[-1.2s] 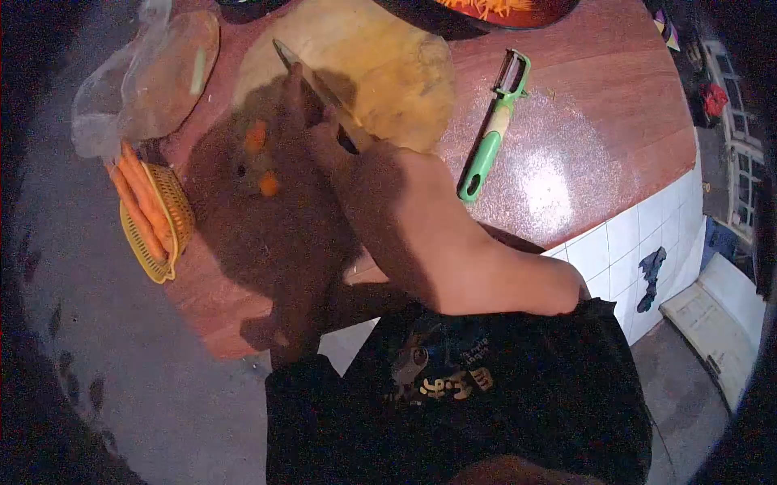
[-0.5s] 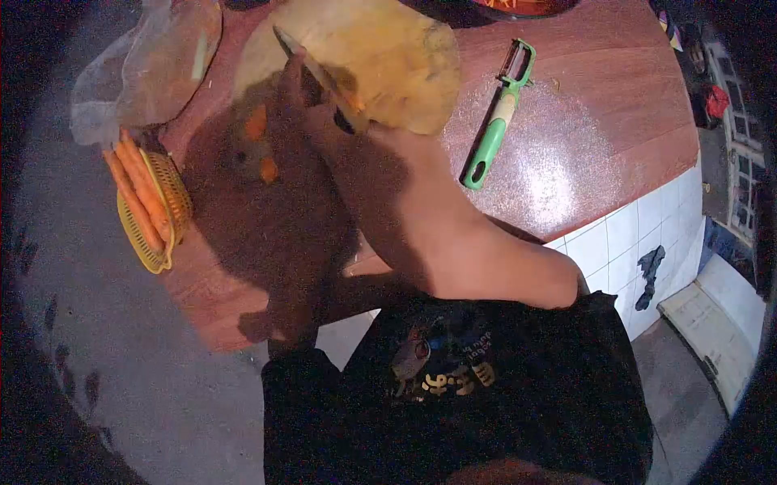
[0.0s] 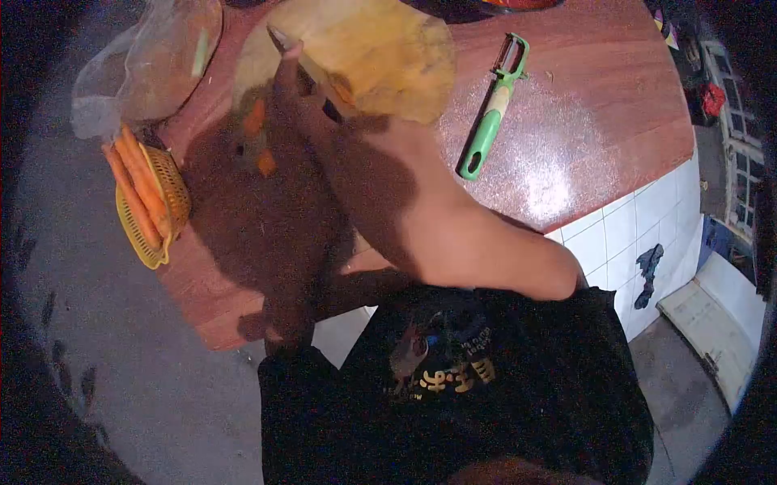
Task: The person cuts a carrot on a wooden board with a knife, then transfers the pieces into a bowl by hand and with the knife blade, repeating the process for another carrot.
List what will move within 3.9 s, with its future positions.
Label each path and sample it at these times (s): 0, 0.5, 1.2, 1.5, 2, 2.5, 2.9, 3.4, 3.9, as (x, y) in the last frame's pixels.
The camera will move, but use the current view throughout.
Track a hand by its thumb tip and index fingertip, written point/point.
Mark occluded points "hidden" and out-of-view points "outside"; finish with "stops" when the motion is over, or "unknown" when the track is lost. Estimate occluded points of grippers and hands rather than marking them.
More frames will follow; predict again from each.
large steel kitchen knife: (325, 90) (326, 79) outside outside outside outside outside outside outside
handful of julienned carrot: (341, 92) (342, 84) (334, 99) (330, 92) outside outside stops
left hand: (345, 104)/(320, 65) (325, 91)/(306, 58) (331, 106)/(341, 74) (332, 99)/(347, 66) outside outside outside outside (274, 72)/(277, 49)
right hand: (336, 150)/(303, 102) (339, 130)/(321, 84) outside (547, 19)/outside (580, 28)/outside (583, 30)/outside (579, 33)/(572, 0) (590, 38)/(582, 7) (628, 16)/outside

